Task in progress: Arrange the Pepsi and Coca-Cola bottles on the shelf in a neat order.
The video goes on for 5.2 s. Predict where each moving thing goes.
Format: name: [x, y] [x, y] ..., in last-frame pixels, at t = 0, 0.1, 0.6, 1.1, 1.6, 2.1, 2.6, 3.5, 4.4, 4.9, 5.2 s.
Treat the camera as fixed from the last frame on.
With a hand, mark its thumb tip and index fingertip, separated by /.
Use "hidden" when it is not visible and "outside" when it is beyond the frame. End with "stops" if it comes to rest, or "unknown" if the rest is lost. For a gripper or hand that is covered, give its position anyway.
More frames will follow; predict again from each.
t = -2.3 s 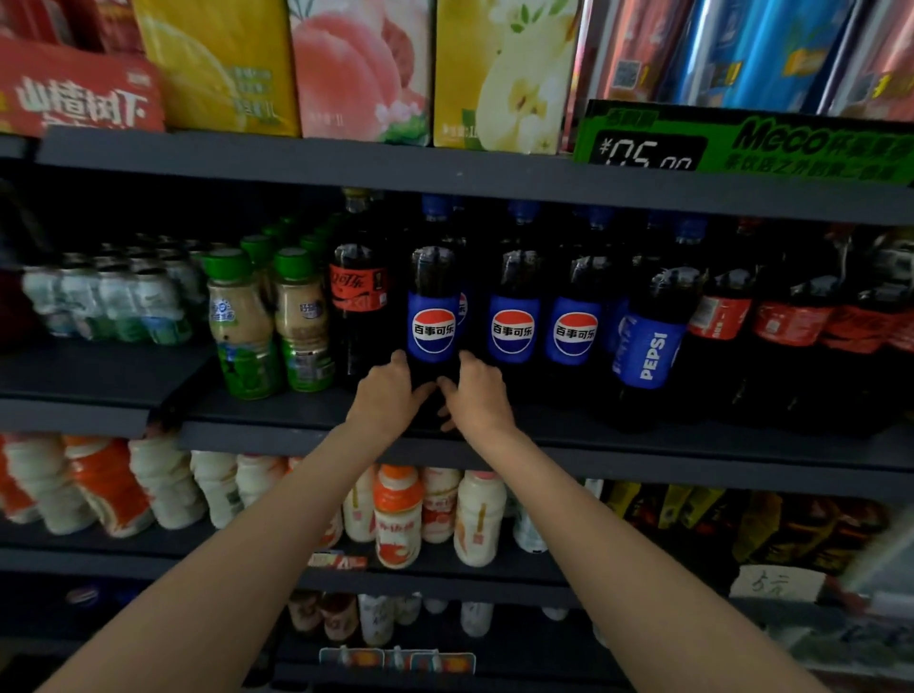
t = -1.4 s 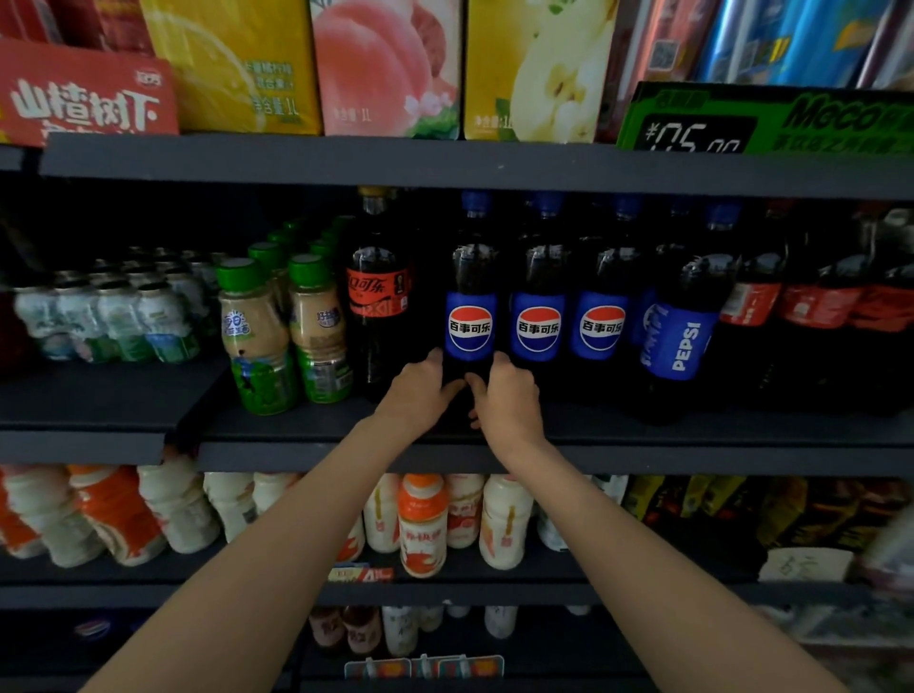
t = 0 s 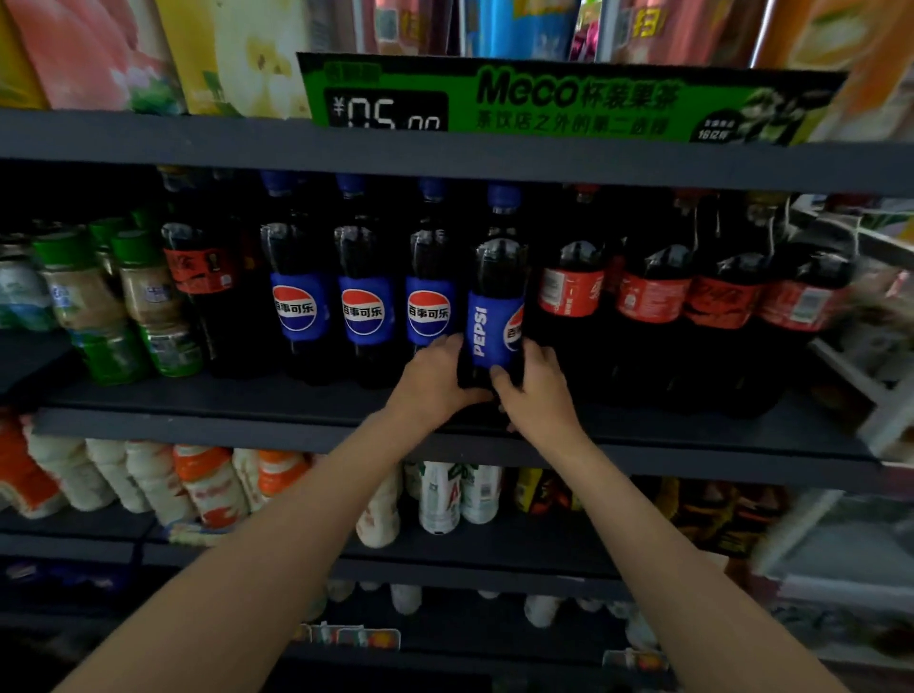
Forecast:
Coca-Cola bottle with red cap: [568, 297] [568, 297] [568, 297] [568, 297] [568, 297] [568, 297] [568, 297] [559, 301] [551, 308] [562, 298] [561, 292]
left hand: [492, 395]/[474, 342] [482, 397]/[470, 346] [485, 385]/[462, 360] [481, 381]/[458, 369] [480, 372]/[465, 362] [465, 365]/[457, 354] [532, 361]/[532, 319] [552, 359]/[528, 330] [555, 360]/[527, 328] [558, 351]/[533, 338] [549, 351]/[533, 341]
right hand: [490, 363]/[507, 339] [483, 366]/[512, 348] [470, 376]/[511, 364] [477, 369]/[518, 354] [484, 357]/[522, 346] [478, 350]/[517, 340] [583, 346]/[604, 312] [547, 379]/[562, 334] [532, 380]/[547, 355] [553, 366]/[567, 336] [548, 363]/[564, 336]

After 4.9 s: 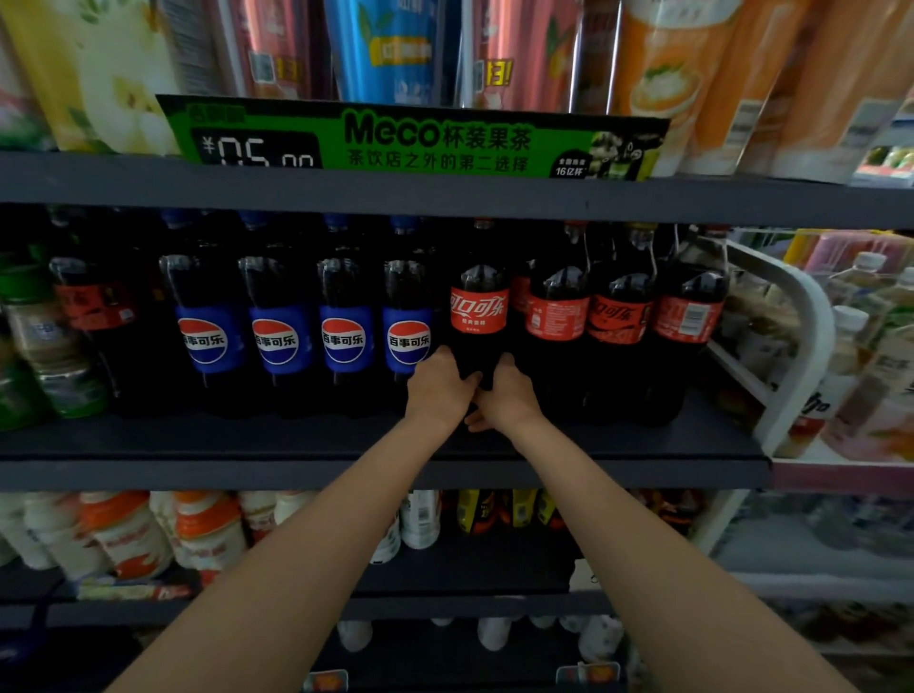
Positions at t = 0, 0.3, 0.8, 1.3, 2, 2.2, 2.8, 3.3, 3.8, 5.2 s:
left hand: [475, 371]/[453, 359] [467, 371]/[453, 362] [418, 371]/[400, 354] [427, 369]/[389, 357] [538, 377]/[523, 331] [532, 386]/[526, 348] [534, 406]/[523, 360] [533, 393]/[510, 353] [486, 380]/[460, 386] [555, 378]/[556, 360]
right hand: [473, 386]/[488, 355] [468, 383]/[486, 356] [466, 384]/[493, 353] [462, 388]/[490, 355] [556, 369]/[573, 347] [546, 385]/[558, 356] [524, 380]/[542, 351] [528, 382]/[550, 376] [529, 371]/[554, 340] [579, 378]/[616, 369]

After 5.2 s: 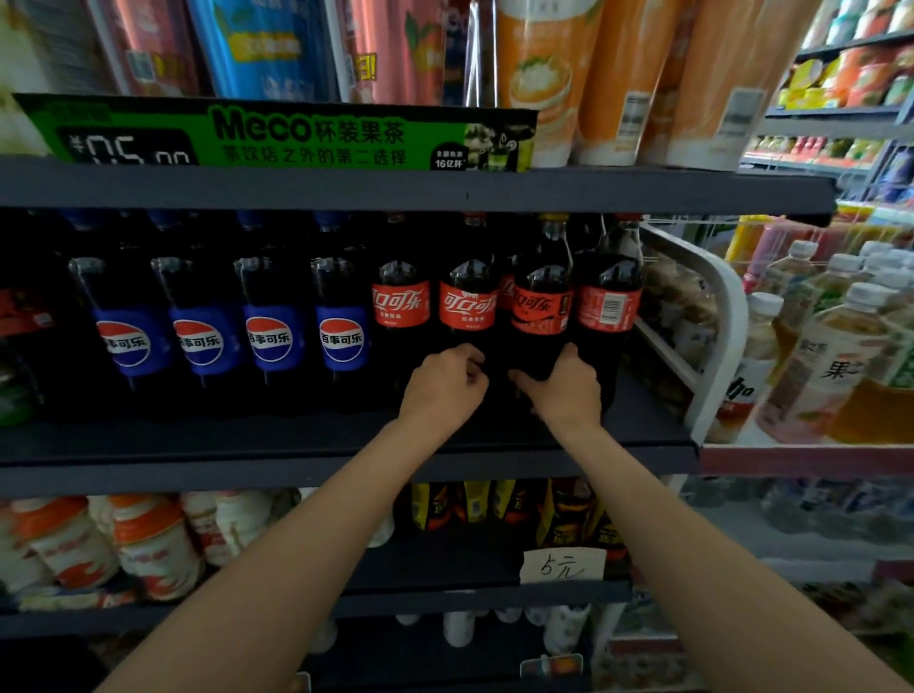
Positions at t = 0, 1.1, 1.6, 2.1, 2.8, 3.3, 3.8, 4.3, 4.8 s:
Coca-Cola Zero bottle with yellow cap: [540, 316] [521, 314] stops
Coca-Cola bottle with red cap: [607, 314] [607, 314] [607, 314] [603, 315] [581, 317] [576, 313] [585, 310] [580, 310] [576, 310]
left hand: [479, 371]/[482, 354] [493, 361]/[490, 355] [493, 369]/[490, 345] [568, 369]/[568, 321] [559, 382]/[547, 350] [545, 368]/[545, 353] [600, 353]/[603, 339] [543, 354]/[592, 293] [542, 349]/[594, 291]
right hand: [507, 371]/[546, 361] [510, 370]/[528, 353] [500, 376]/[527, 354] [576, 356]/[615, 327] [561, 370]/[586, 342] [541, 366]/[593, 324] [610, 317]/[628, 284] [584, 306]/[591, 273] [577, 321]/[575, 307]

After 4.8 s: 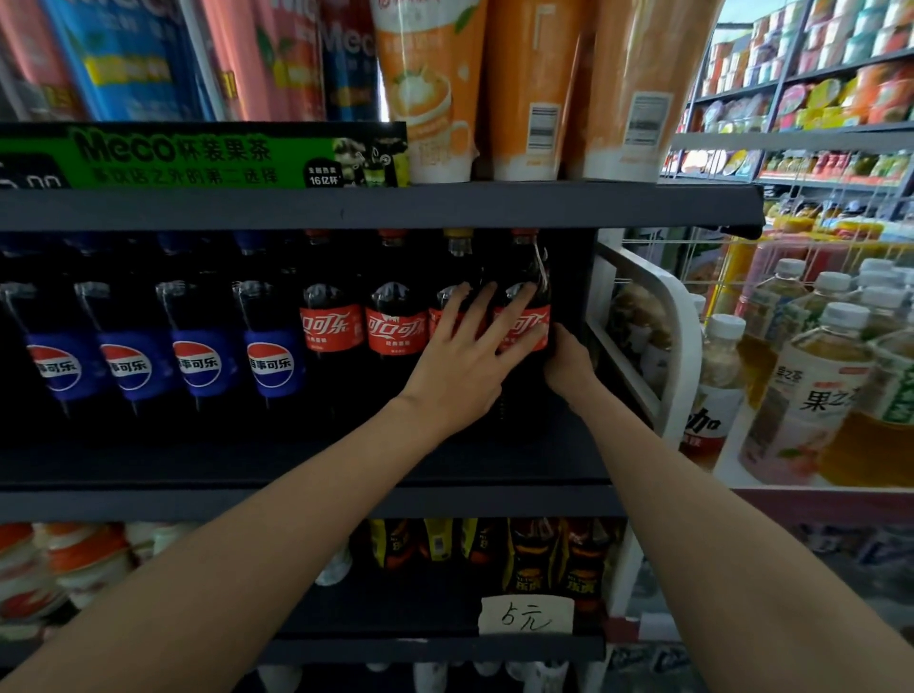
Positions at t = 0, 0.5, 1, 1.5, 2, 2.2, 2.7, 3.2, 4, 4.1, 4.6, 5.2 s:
Coca-Cola Zero bottle with yellow cap: outside outside outside outside outside outside outside outside outside outside [2, 341] outside
left hand: [483, 376]/[533, 313] [475, 393]/[521, 330] [470, 394]/[522, 334] [463, 406]/[514, 343] [441, 448]/[482, 392] [435, 457]/[469, 402] [430, 460]/[463, 404] [155, 520]/[185, 443] outside outside outside outside
right hand: [535, 347]/[537, 332] [547, 313]/[542, 301] [526, 331]/[535, 317] [527, 333]/[525, 327] [515, 352]/[527, 349] [494, 403]/[532, 371] [499, 398]/[538, 374] [276, 363]/[299, 334] outside/[25, 377] outside/[20, 381] outside/[35, 397] outside/[33, 398]

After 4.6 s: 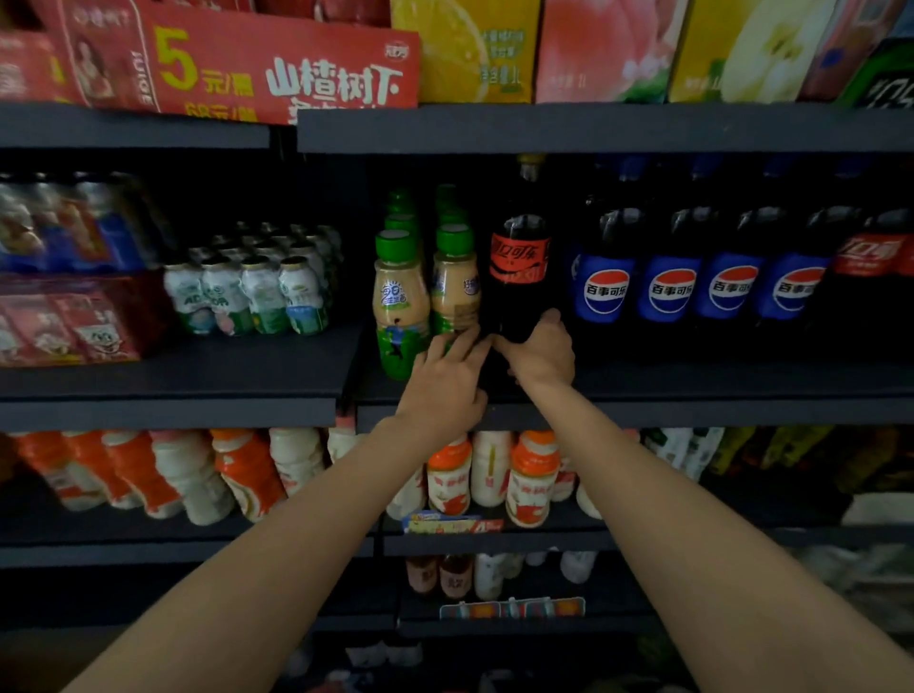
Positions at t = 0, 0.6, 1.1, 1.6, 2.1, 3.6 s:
Coca-Cola Zero bottle with yellow cap: [518, 267] [522, 269] [533, 268] [533, 267] [532, 268] [549, 273]
left hand: [479, 385]/[489, 322] [525, 368]/[501, 318] [532, 363]/[503, 311] [542, 331]/[517, 294] [544, 357]/[503, 316] [568, 378]/[571, 333]
right hand: [483, 336]/[530, 321] [502, 339]/[523, 322] [514, 342]/[528, 337] [540, 327]/[549, 332] [589, 330]/[624, 330] [647, 356]/[636, 355]

